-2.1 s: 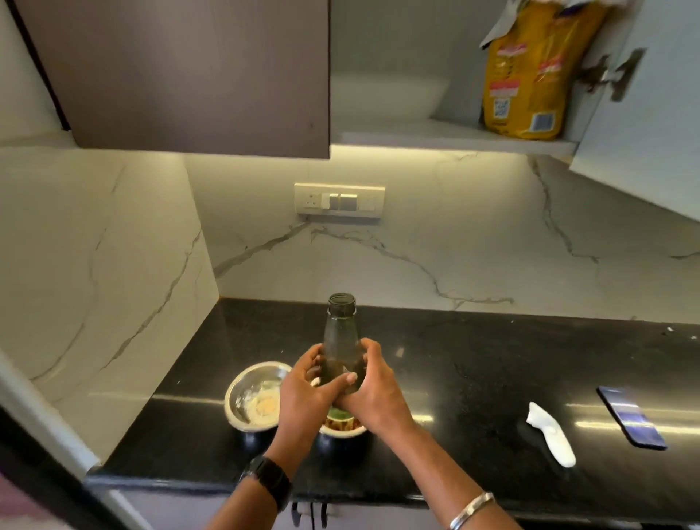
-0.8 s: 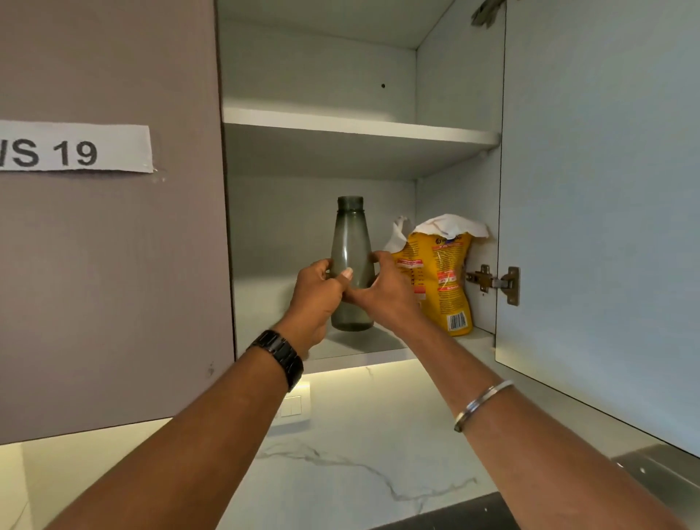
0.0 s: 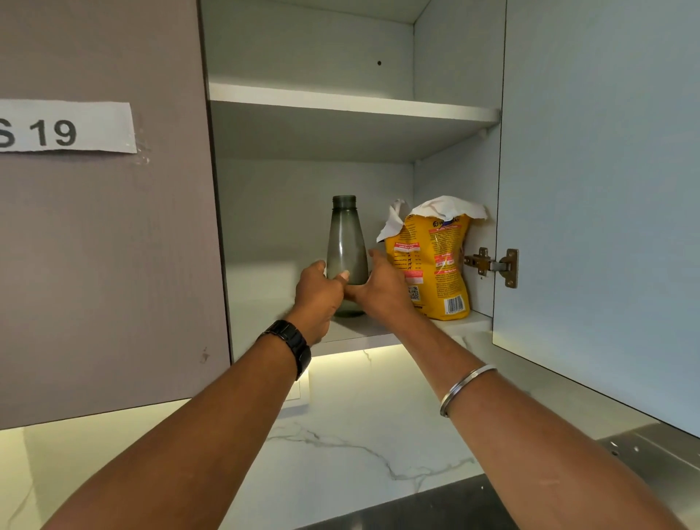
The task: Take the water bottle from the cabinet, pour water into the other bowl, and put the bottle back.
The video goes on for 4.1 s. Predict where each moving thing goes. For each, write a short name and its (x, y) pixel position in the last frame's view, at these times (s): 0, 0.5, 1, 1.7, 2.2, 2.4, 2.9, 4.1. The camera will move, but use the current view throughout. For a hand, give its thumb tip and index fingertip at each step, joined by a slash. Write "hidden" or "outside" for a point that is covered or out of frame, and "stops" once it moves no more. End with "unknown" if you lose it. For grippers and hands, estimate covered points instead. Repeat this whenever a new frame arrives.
cabinet door with instruction sheet: (602, 197) (602, 197) (602, 197) outside (558, 183) (482, 175) (406, 182) (392, 261)
left hand: (345, 272)/(342, 264) (385, 260)/(386, 242) (662, 416)/(646, 400) outside outside outside (251, 458)/(307, 437) outside
right hand: (335, 288)/(363, 256) (392, 267)/(404, 224) outside outside outside outside/(504, 490) (265, 435)/(279, 379) outside/(285, 529)

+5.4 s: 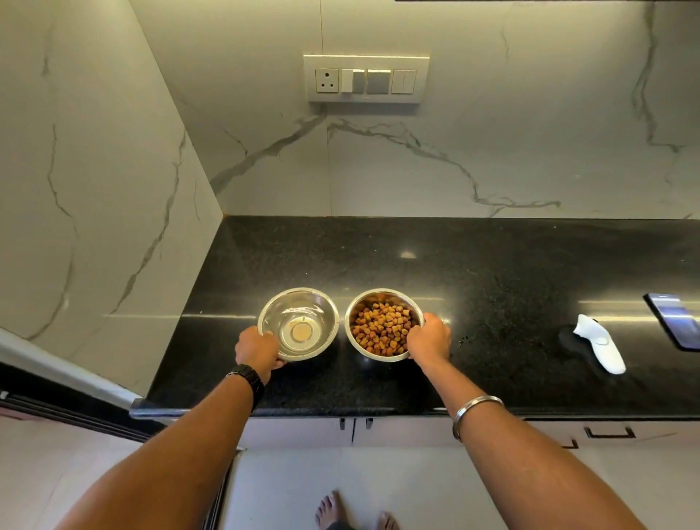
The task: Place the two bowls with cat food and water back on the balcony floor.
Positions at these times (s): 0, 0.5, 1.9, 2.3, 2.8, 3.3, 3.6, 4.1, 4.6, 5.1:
steel water bowl: (299, 323) (297, 325) outside outside outside outside outside outside outside outside
steel bowl of cat food: (384, 325) (385, 323) (158, 479) outside outside outside outside outside outside outside
left hand: (266, 338)/(271, 336) (271, 346)/(273, 340) outside outside outside outside outside outside outside outside
right hand: (421, 329)/(418, 322) (421, 328)/(418, 321) (197, 437)/(183, 445) (41, 521)/outside outside outside outside outside outside outside

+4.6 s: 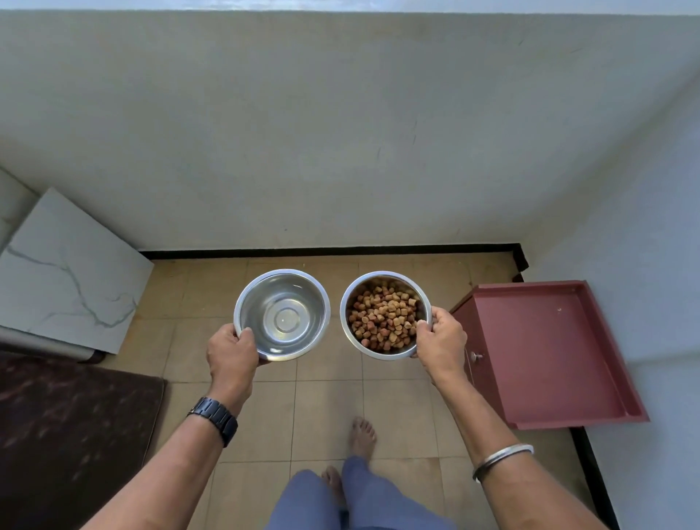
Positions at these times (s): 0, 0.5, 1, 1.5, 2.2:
steel water bowl: (282, 315) (298, 301) (308, 315) (313, 324) (315, 321)
steel bowl of cat food: (385, 315) (369, 303) (359, 316) (355, 322) (354, 320)
left hand: (247, 336)/(253, 338) (274, 316)/(277, 317) (291, 326)/(292, 328) (298, 330)/(299, 333) (305, 321)/(291, 320)
right hand: (426, 326)/(416, 319) (392, 310)/(390, 306) (376, 323)/(375, 317) (370, 328)/(370, 323) (369, 323)/(377, 320)

